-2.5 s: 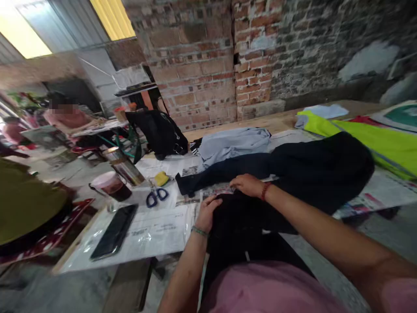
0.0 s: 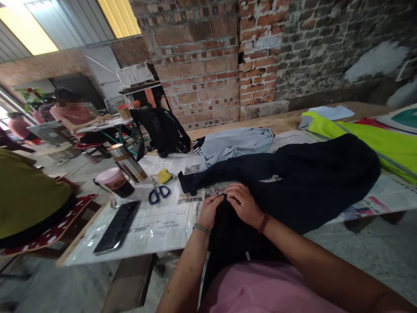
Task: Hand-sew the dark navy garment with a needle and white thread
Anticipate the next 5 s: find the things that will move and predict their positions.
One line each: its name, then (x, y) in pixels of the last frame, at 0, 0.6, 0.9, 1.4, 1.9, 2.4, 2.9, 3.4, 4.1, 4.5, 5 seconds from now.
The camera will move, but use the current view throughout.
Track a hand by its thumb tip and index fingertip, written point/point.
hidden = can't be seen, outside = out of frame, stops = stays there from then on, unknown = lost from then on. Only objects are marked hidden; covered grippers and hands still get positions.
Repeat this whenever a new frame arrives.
dark navy garment: (298, 184) (296, 186) (297, 185) (286, 191) (300, 184) (296, 186) stops
needle with white thread: (225, 195) (234, 180) (247, 166) (283, 152) (267, 174) (225, 202) (226, 202) (241, 183) (228, 195) (228, 192) (236, 184)
left hand: (225, 197)/(224, 197) (223, 196)/(224, 196) (223, 196)/(223, 197) (223, 196)/(223, 197) (222, 196)/(221, 195) (218, 199)/(218, 195) (223, 202)/(225, 199) (223, 204)/(228, 201) (220, 206)/(227, 200) (224, 201)/(223, 191) (221, 195)/(222, 192)
right hand: (230, 197)/(226, 200) (240, 170)/(240, 171) (253, 163)/(253, 159) (293, 152)/(295, 148) (269, 175)/(265, 172) (227, 205)/(225, 210) (227, 203)/(227, 206) (244, 188)/(239, 182) (228, 193)/(225, 193) (228, 192)/(229, 195) (234, 182)/(237, 184)

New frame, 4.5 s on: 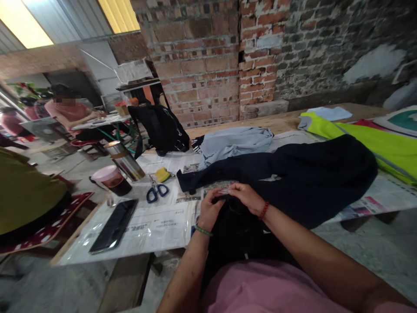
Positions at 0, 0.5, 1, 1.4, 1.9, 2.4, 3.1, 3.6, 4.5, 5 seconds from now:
dark navy garment: (296, 184) (296, 185) (296, 182) (283, 193) (283, 191) (283, 192) (296, 185) stops
needle with white thread: (227, 191) (235, 183) (237, 156) (248, 140) (255, 125) (249, 138) (228, 186) (223, 190) (232, 184) (221, 194)
left hand: (224, 200)/(222, 190) (221, 194)/(221, 191) (218, 192)/(220, 189) (218, 192)/(218, 189) (214, 191)/(213, 187) (215, 192)/(215, 187) (217, 194)/(218, 190) (220, 195)/(219, 192) (215, 192)/(213, 190) (220, 197)/(219, 193)
right hand: (228, 191)/(228, 194) (234, 181)/(237, 183) (240, 156)/(241, 153) (252, 137)/(255, 136) (260, 121)/(263, 120) (250, 138)/(251, 136) (226, 195)/(221, 197) (226, 195)/(224, 196) (236, 186)/(231, 181) (223, 196)/(220, 195)

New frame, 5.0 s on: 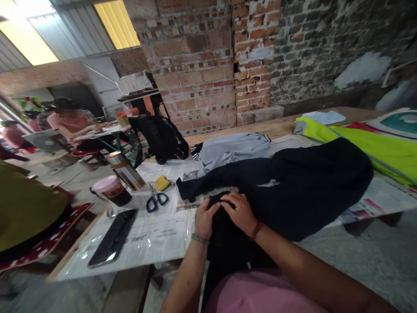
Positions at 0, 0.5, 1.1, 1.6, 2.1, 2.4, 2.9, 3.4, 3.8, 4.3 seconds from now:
dark navy garment: (293, 189) (294, 189) (294, 190) (295, 190) (269, 202) (276, 196) (295, 190) stops
needle with white thread: (221, 201) (225, 201) (229, 200) (248, 182) (280, 168) (295, 164) (259, 179) (221, 208) (223, 207) (236, 193)
left hand: (220, 204)/(219, 200) (223, 204)/(222, 201) (220, 201)/(220, 202) (216, 200)/(215, 200) (213, 200)/(213, 199) (213, 200)/(213, 198) (213, 200)/(211, 198) (215, 203)/(214, 205) (220, 206)/(220, 205) (221, 210)/(224, 208)
right hand: (223, 203)/(220, 202) (228, 202)/(225, 204) (234, 193)/(233, 198) (251, 180)/(252, 176) (281, 168)/(281, 166) (296, 163)/(296, 162) (261, 183)/(257, 183) (223, 211)/(222, 215) (224, 209)/(224, 213) (237, 195)/(235, 193)

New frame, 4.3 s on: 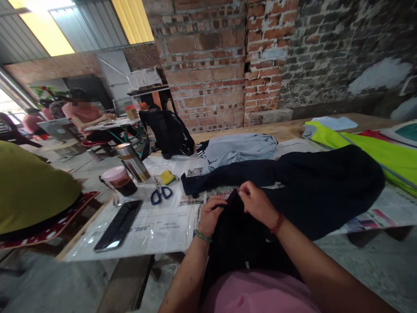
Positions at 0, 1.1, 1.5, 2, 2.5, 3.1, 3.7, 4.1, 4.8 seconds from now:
dark navy garment: (300, 193) (300, 193) (300, 192) (286, 199) (300, 192) stops
needle with white thread: (239, 191) (231, 193) (240, 168) (262, 143) (226, 186) (228, 195) (229, 195) (229, 196) (226, 195)
left hand: (224, 207)/(227, 206) (224, 201)/(223, 202) (220, 198)/(218, 200) (216, 198)/(215, 202) (218, 200)/(217, 198) (219, 200)/(219, 198) (220, 200)/(221, 199) (220, 199)/(221, 200) (224, 201)/(222, 202)
right hand: (240, 194)/(238, 192) (231, 188)/(233, 192) (241, 165)/(243, 166) (263, 138)/(266, 141) (231, 190)/(225, 190) (232, 202)/(224, 205) (233, 203)/(227, 207) (232, 203)/(227, 207) (226, 203)/(226, 202)

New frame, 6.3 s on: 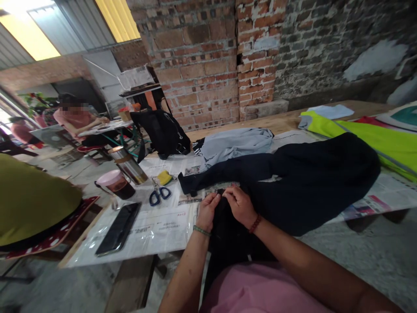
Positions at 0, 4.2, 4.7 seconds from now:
needle with white thread: (223, 194) (241, 184) (241, 185)
right hand: (228, 194)/(225, 196) (242, 176)/(243, 177) (242, 176)/(243, 178)

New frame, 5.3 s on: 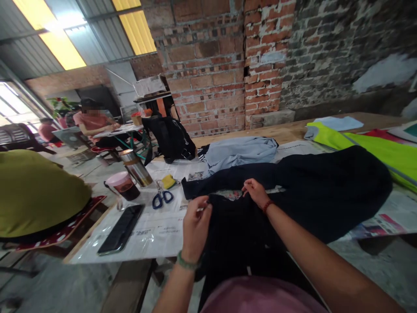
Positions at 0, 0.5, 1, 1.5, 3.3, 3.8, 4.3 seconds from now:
dark navy garment: (304, 195) (294, 201) (305, 196) (301, 196) (298, 197) stops
needle with white thread: (243, 190) (245, 194) (261, 186) (305, 218) hidden hidden hidden
left hand: (211, 207)/(210, 199) (218, 214)/(215, 197) (221, 212)/(225, 205) (213, 214)/(213, 196) (235, 238)/(237, 240) (186, 199)/(189, 191) (232, 193)/(234, 193)
right hand: (245, 184)/(245, 185) (244, 189)/(246, 188) (268, 184)/(267, 182) (324, 220)/(319, 221) unknown

